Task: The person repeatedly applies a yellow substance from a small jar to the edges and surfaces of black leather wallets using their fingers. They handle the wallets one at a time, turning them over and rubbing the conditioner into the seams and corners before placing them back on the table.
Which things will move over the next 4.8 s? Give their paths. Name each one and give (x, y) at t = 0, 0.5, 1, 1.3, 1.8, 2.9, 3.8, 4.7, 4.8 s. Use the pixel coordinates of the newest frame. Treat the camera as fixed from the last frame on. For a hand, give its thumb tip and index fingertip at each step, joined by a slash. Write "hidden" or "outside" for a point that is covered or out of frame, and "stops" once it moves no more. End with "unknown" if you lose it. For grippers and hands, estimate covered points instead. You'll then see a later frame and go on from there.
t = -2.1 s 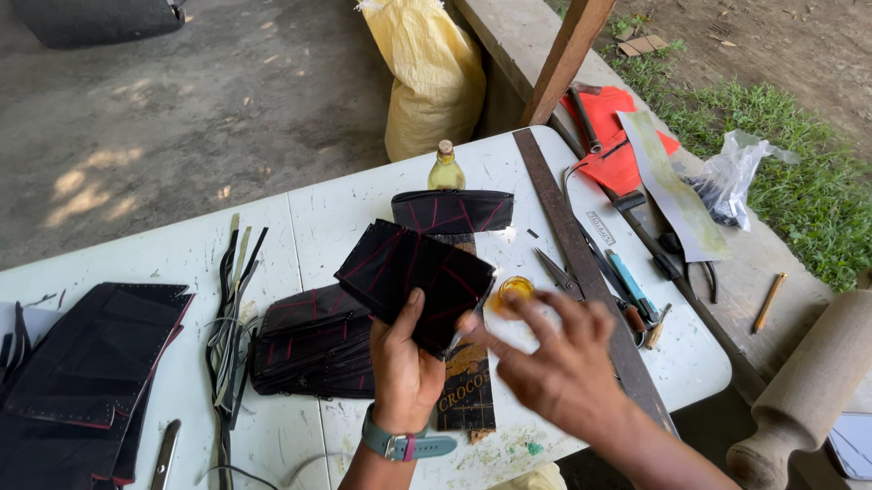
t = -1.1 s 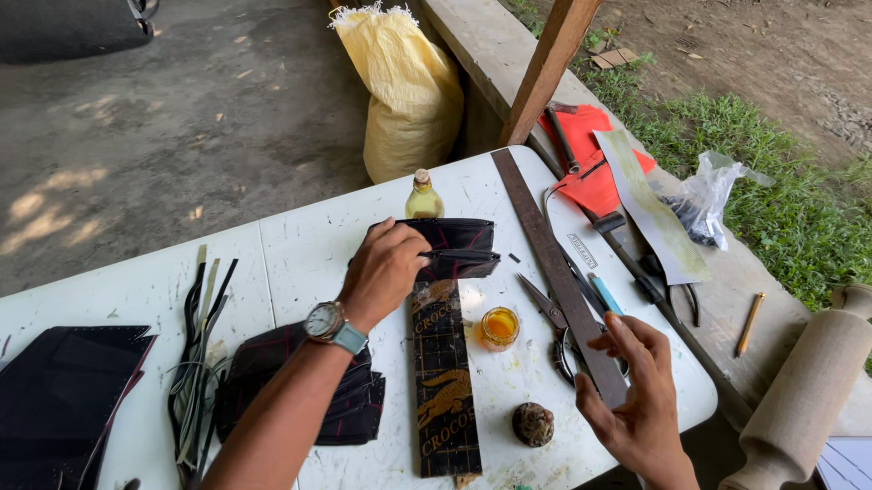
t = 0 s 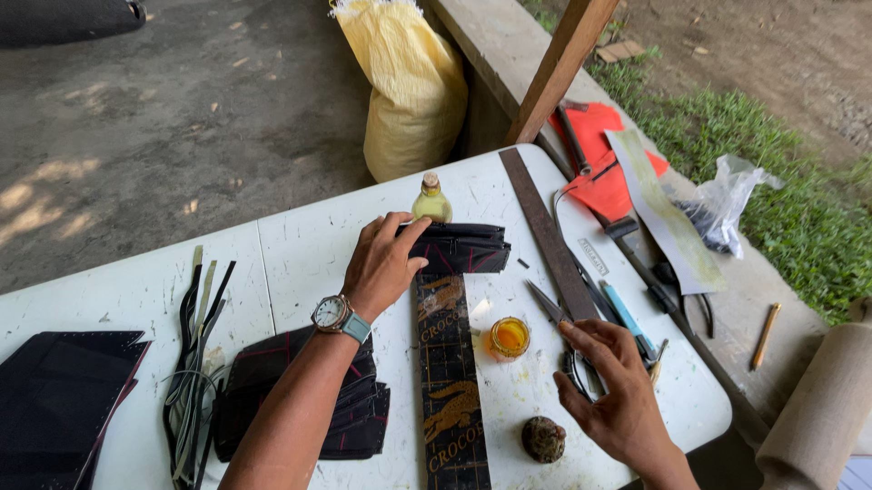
black leather wallet with red stitching: (266, 365) (306, 360) (214, 271) (313, 388) outside outside outside (403, 435) (412, 433)
left hand: (424, 264)/(424, 221) (333, 369)/(333, 328) (199, 290)/(196, 268) (268, 359)/(282, 333) (439, 463)/(448, 442) (411, 480)/(414, 454) outside/(420, 480) (382, 446)/(397, 415) (378, 450)/(397, 412)
right hand: (558, 381)/(563, 325) (519, 370)/(505, 327) (525, 374)/(511, 329) (526, 377)/(515, 339) outside/(470, 440) outside/(476, 486) outside/(449, 470) outside/(476, 400) (493, 471)/(475, 385)

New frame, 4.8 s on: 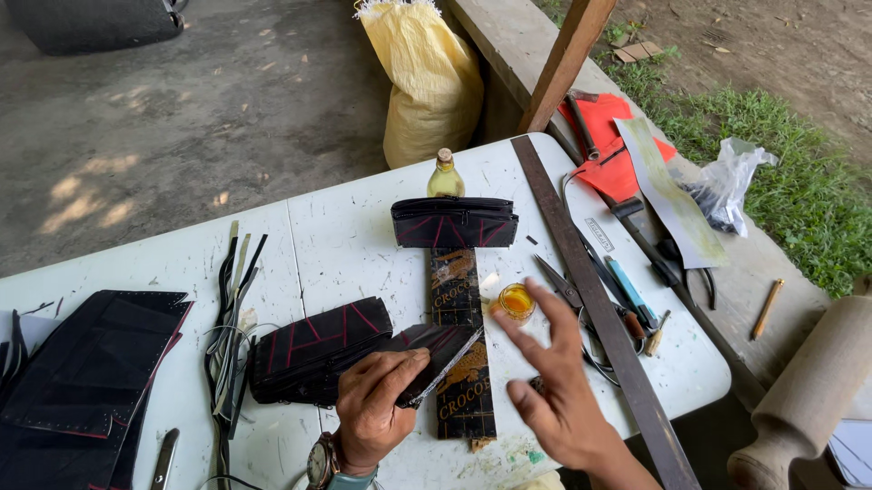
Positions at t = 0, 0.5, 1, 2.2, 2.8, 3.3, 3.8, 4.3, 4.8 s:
black leather wallet with red stitching: (433, 357) (424, 363) (387, 381) (439, 381) (446, 379) (444, 387) (440, 382) (438, 383) (403, 370)
left hand: (402, 386)/(420, 349) (411, 380)/(411, 353) (387, 393)/(375, 377) (434, 360)/(451, 344) (443, 355)/(458, 334) (442, 354)/(455, 329) (441, 362)/(456, 333) (435, 347)/(448, 331) (386, 377)/(407, 334)
right hand: (503, 393)/(489, 325) (516, 391)/(506, 346) (516, 333)/(524, 308) (495, 455)/(466, 396) (487, 450)/(455, 395) (507, 402)/(482, 361) (492, 418)/(467, 368) (483, 448)/(463, 413) (532, 324)/(528, 310)

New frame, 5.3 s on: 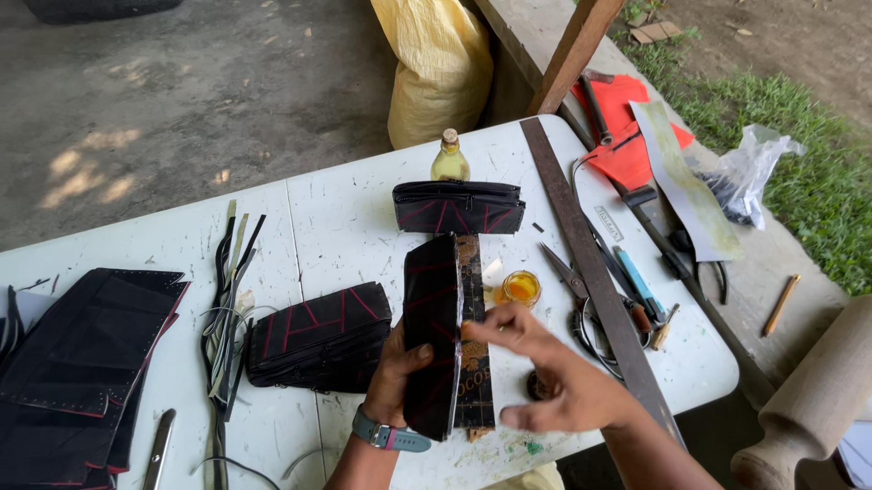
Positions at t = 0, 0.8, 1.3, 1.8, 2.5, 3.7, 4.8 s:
black leather wallet with red stitching: (432, 333) (425, 331) (432, 354) (440, 377) (425, 330) (430, 324) (437, 323)
left hand: (434, 345)/(441, 310) (426, 347)/(435, 306) (426, 369)/(441, 324) (432, 406)/(457, 349) (418, 346)/(419, 311) (431, 332)/(439, 325) (436, 331)/(444, 322)
right hand: (505, 423)/(470, 334) (469, 473)/(432, 464) (486, 444)/(436, 417) (509, 375)/(469, 333) (524, 319)/(522, 285) (496, 406)/(474, 355) (510, 384)/(484, 343)

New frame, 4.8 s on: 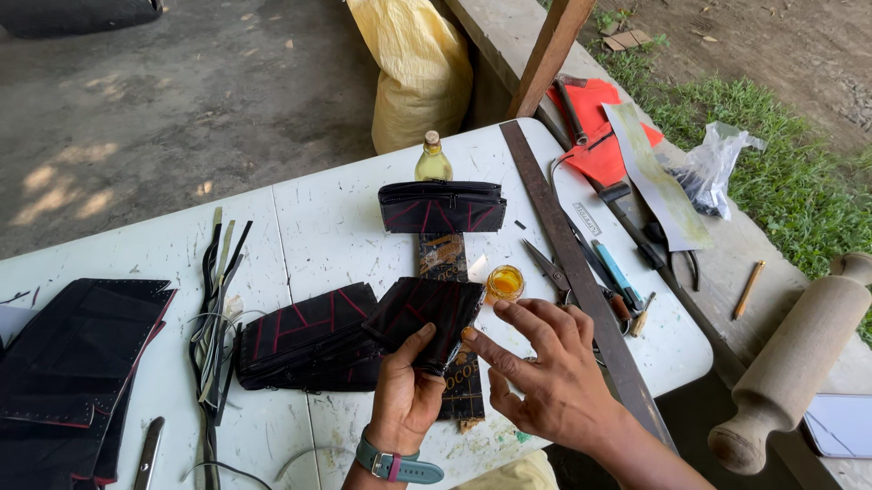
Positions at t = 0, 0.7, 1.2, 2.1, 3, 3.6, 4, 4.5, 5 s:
black leather wallet with red stitching: (425, 320) (419, 324) (346, 334) (353, 426) (345, 437) (332, 423) (328, 404) (404, 382) (399, 382)
left hand: (425, 328)/(432, 319) (421, 332)/(430, 318) (353, 359)/(355, 341) (345, 403)/(357, 412) (332, 404)/(349, 418) (309, 398)/(340, 400) (299, 369)/(340, 380) (398, 443)/(411, 423) (387, 427)/(371, 401)
right hand: (497, 373)/(470, 333) (480, 404)/(446, 373) (514, 318)/(510, 281) (532, 431)/(470, 365) (501, 450)/(465, 390) (500, 454)/(470, 420) (513, 429)/(494, 400) (501, 318)/(508, 292) (527, 330)/(520, 295)

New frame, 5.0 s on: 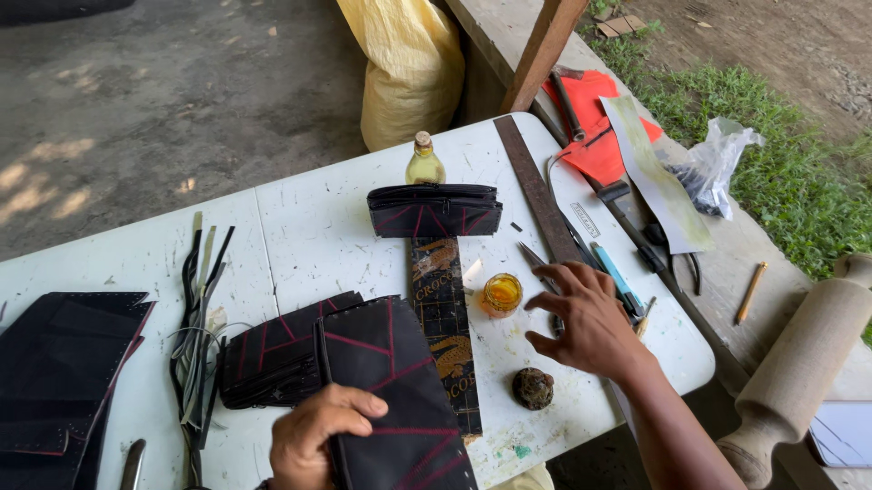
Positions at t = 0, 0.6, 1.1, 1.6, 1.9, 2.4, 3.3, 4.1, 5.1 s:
black leather wallet with red stitching: (392, 402) (432, 428) (415, 420) (395, 422) (412, 414) (408, 398) (369, 369) (397, 394) (378, 355)
left hand: (381, 450)/(363, 423) (425, 489)/(420, 480) (406, 483)/(406, 454) (386, 487)/(381, 429) (413, 481)/(411, 456) (421, 455)/(418, 427) (419, 425)/(384, 387) (424, 451)/(394, 407) (436, 415)/(408, 378)
right hand: (526, 340)/(519, 303) (530, 417)/(466, 337) (508, 448)/(469, 378) (530, 340)/(526, 313) (525, 306)/(512, 293) (514, 394)/(471, 328) (497, 446)/(454, 365) (495, 419)/(458, 371) (500, 320)/(504, 292)

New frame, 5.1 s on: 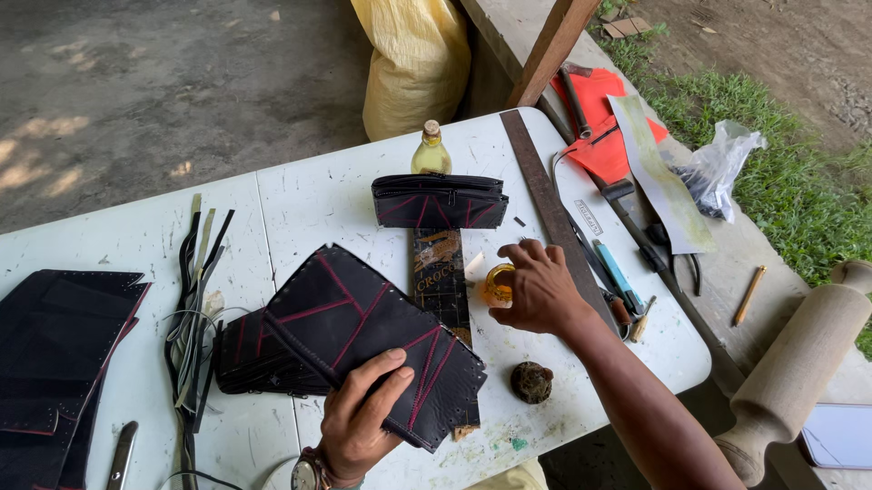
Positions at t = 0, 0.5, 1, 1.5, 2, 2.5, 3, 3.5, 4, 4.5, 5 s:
black leather wallet with red stitching: (375, 344) (373, 333) (368, 328) (368, 325) (369, 318) (391, 356) (382, 420) (411, 439) (408, 436) (392, 425) (401, 416)
left hand: (431, 406)/(405, 368) (436, 392)/(411, 355) (433, 385)/(403, 350) (433, 375)/(403, 341) (435, 370)/(404, 330) (331, 391)/(355, 347) (395, 390)/(411, 353) (429, 414)/(450, 360) (424, 408)/(446, 358) (398, 395)/(418, 357) (413, 383)/(416, 342)
right hand: (497, 315)/(502, 287) (531, 384)/(513, 349) (536, 442)/(498, 368) (490, 467)/(458, 389) (481, 455)/(445, 404) (522, 303)/(516, 274) (505, 311)/(506, 286) (497, 390)/(456, 342) (494, 391)/(459, 346) (513, 393)/(494, 368) (503, 313)/(502, 285)

